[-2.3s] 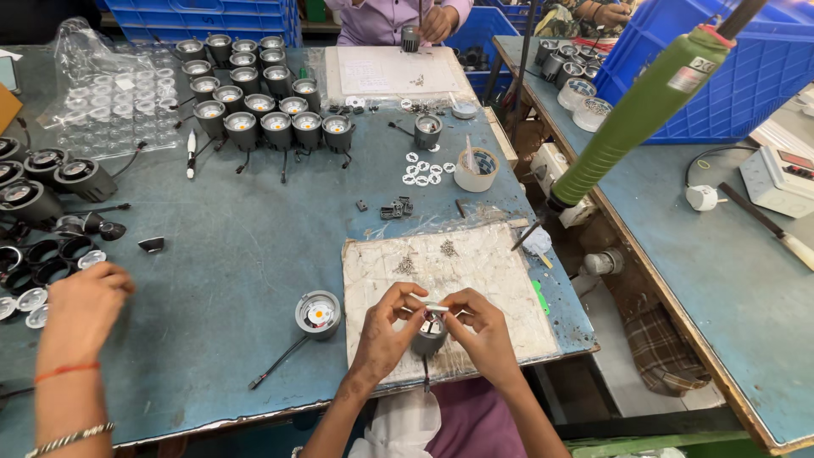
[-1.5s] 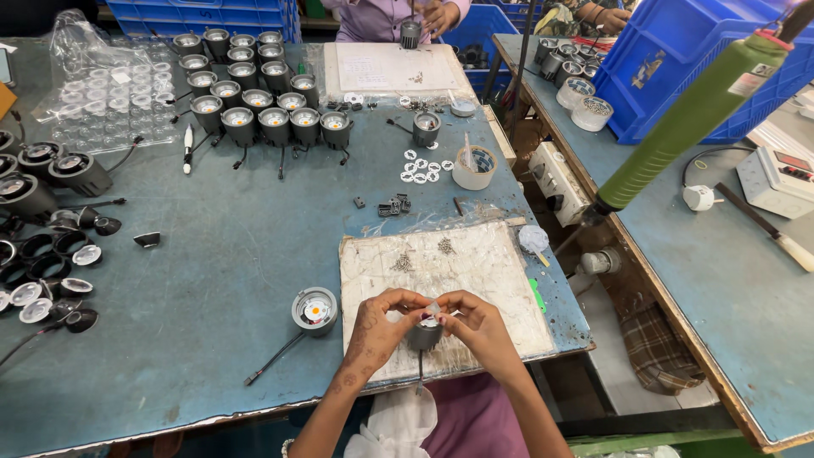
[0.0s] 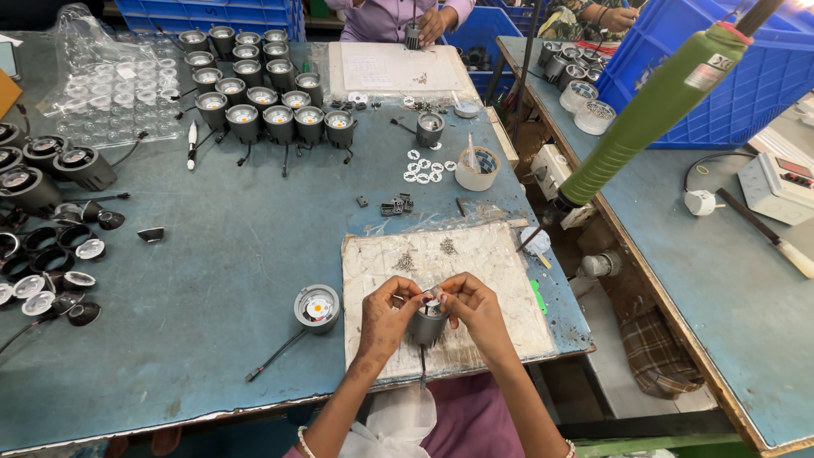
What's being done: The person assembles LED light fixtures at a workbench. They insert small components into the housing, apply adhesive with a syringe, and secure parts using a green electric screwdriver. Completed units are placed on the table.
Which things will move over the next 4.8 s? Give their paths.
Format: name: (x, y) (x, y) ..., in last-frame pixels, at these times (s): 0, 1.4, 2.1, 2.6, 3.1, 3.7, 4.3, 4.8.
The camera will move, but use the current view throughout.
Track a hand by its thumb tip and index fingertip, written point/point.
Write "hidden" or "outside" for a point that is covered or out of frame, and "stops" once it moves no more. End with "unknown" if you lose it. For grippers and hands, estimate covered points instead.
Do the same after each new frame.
right hand: (443, 295)/(440, 290) (446, 292)/(443, 286) (442, 294)/(439, 286) (441, 292)/(440, 287) (442, 293)/(440, 288) (438, 297)/(439, 290) (430, 310)/(429, 295) (434, 309)/(429, 301)

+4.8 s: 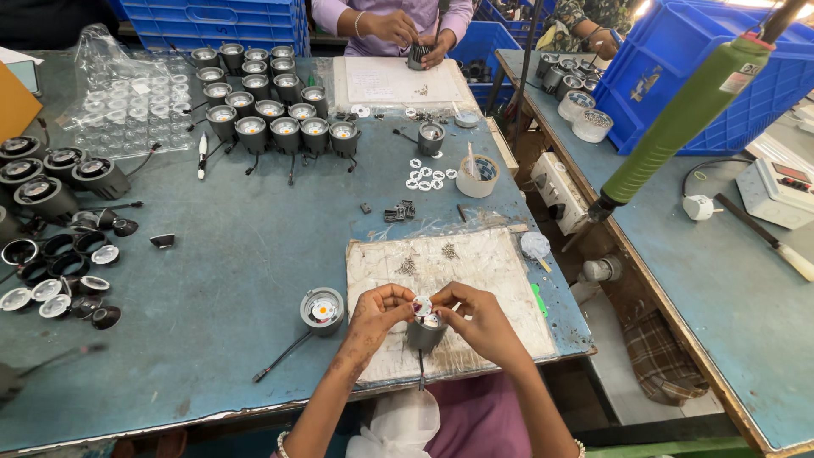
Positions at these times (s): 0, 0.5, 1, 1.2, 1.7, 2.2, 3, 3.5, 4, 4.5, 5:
right hand: (436, 312)/(431, 305) (444, 306)/(442, 299) (446, 311)/(442, 305) (444, 308)/(441, 304) (532, 281)/(529, 274) (543, 262)/(548, 260) (542, 247)/(538, 245) (540, 242)/(538, 239) (543, 242)/(541, 240) (545, 242)/(537, 238) (547, 252)/(544, 251)

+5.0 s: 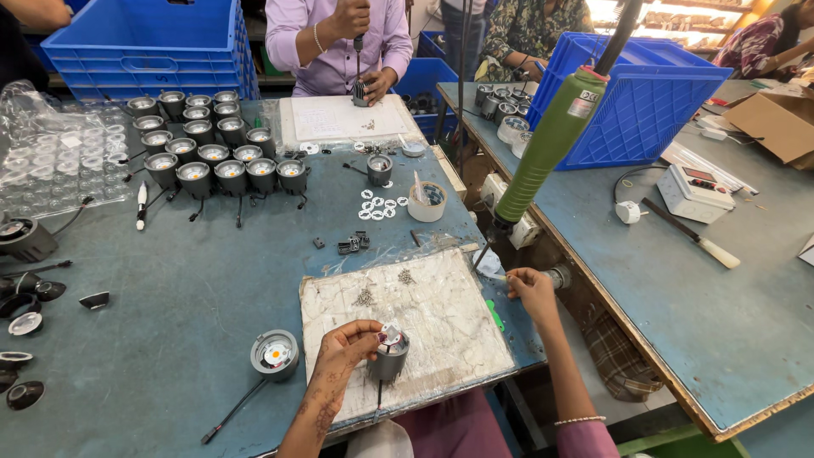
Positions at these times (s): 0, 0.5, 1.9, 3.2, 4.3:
small yellowish paste applicator stick: (500, 276) (472, 304) (410, 341) (466, 296) (502, 272)
right hand: (503, 267)/(501, 265) (489, 305)/(485, 299) (425, 354)/(419, 337) (481, 298)/(475, 298) (410, 330)/(401, 327)

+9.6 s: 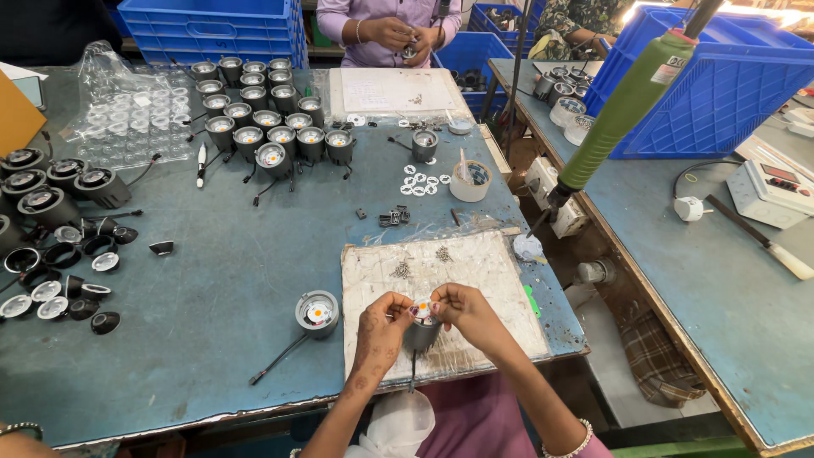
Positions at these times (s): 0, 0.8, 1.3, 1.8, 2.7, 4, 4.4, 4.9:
round white LED chip holder: (422, 309) (424, 311) (431, 311) (425, 334) stops
left hand: (414, 312)/(413, 309) (414, 313)/(410, 306) (441, 341)/(405, 287) (438, 362)/(411, 312) (419, 338)/(416, 330) stops
right hand: (431, 306)/(430, 307) (430, 310)/(432, 310) (441, 313)/(438, 312) (437, 334)/(433, 331) stops

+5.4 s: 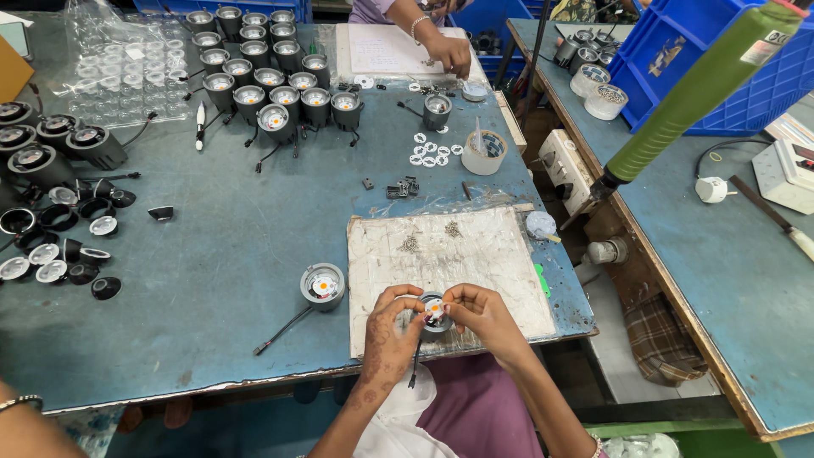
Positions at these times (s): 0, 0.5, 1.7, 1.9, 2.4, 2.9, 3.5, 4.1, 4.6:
grey cylindrical light housing with black cable: (435, 316) (429, 318) (407, 330) (385, 324) (378, 325) (372, 331) (391, 345) (427, 339) (431, 341)
round white LED chip holder: (435, 308) (438, 314) (408, 321) (387, 319) (379, 323) (373, 328) (392, 342) (428, 337) (430, 340)
left hand: (427, 319)/(424, 311) (444, 339)/(410, 284) (410, 358)/(405, 321) (382, 361)/(374, 321) (380, 356)/(375, 327) (384, 343)/(383, 326) (392, 375)/(391, 342) (422, 377)/(431, 331) (424, 351)/(426, 336)
right hand: (445, 307)/(441, 305) (451, 315)/(448, 317) (417, 316)/(421, 321) (400, 321)/(406, 323) (428, 340)/(427, 345) unknown

